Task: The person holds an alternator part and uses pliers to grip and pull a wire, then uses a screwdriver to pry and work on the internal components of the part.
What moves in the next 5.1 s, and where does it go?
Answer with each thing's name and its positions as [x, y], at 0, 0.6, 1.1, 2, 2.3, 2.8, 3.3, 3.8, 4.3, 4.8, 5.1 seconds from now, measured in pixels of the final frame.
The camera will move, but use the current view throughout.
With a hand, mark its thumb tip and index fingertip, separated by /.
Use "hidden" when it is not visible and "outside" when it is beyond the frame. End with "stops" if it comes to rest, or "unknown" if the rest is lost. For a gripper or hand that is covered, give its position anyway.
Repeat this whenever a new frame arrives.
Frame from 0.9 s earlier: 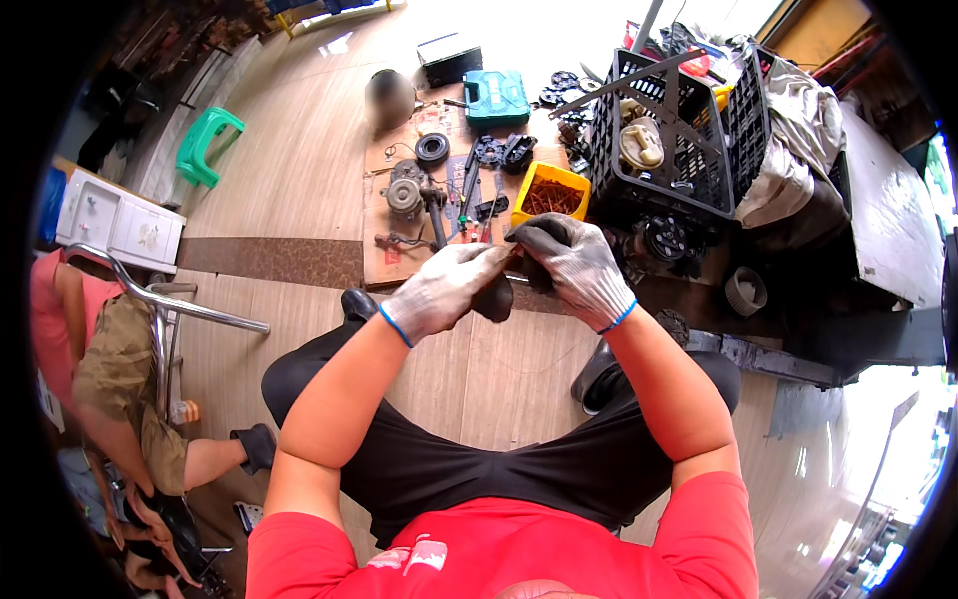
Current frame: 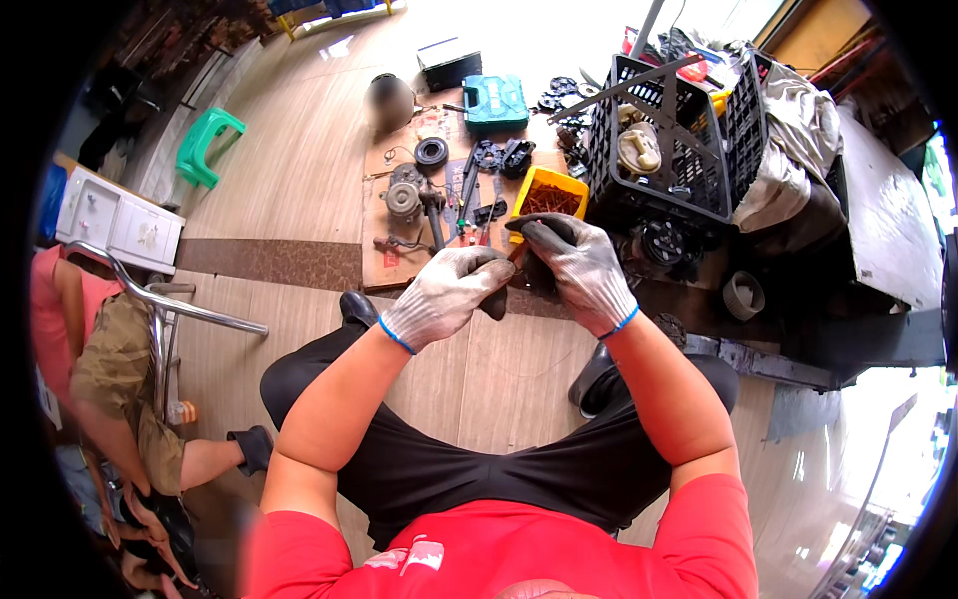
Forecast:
small alternator part with copper winding: [515, 253] [500, 219] [507, 269] [484, 225] [516, 302] [491, 224] [519, 309] [489, 217] [517, 314] [466, 194] [449, 190]
left hand: [508, 268]/[514, 285] [488, 237]/[493, 256] [484, 278]/[477, 277] [467, 240]/[457, 244] [483, 302]/[486, 298] [475, 243]/[474, 236] [491, 311]/[485, 305] [471, 233]/[481, 245] [489, 306]/[494, 298] [449, 216]/[466, 219] [437, 209]/[439, 209]
right hand: [526, 226]/[513, 227] [527, 235]/[524, 225] [551, 269]/[556, 269] [511, 279]/[512, 274] [537, 271]/[539, 255] [504, 279]/[499, 277] [544, 273]/[542, 259] [511, 278]/[503, 272] [537, 293]/[539, 279] [515, 269]/[506, 268] [509, 290]/[503, 291]

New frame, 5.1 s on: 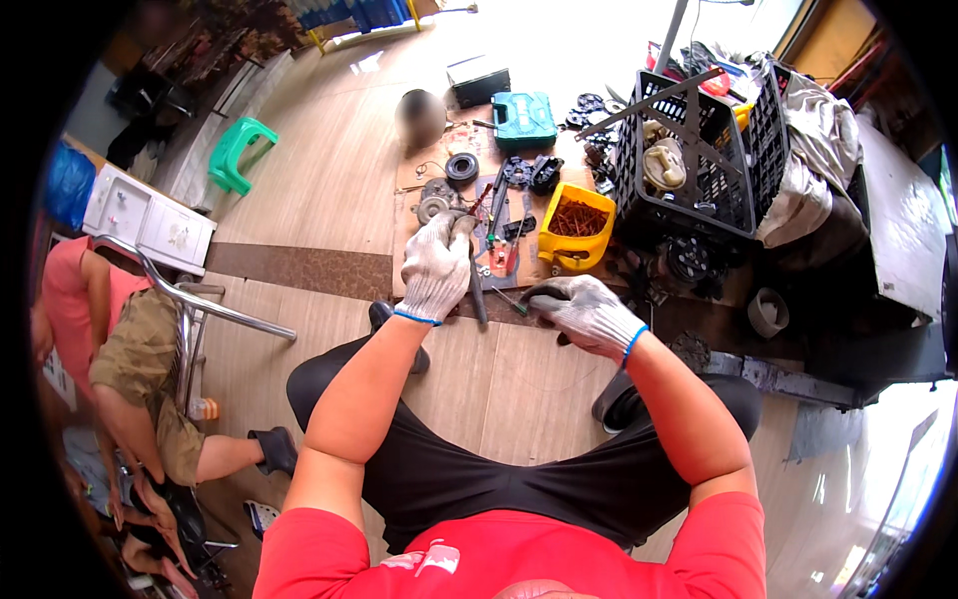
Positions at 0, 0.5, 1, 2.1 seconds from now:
small alternator part with copper winding: [477, 204] [545, 250] [537, 248] [531, 247]
left hand: [466, 221]/[467, 222] [527, 257]/[534, 272] [523, 284]/[517, 276] [505, 264]/[499, 267]
right hand: [534, 301]/[529, 303] [531, 276]/[523, 237] [532, 266]/[531, 262] [543, 260]/[557, 260]

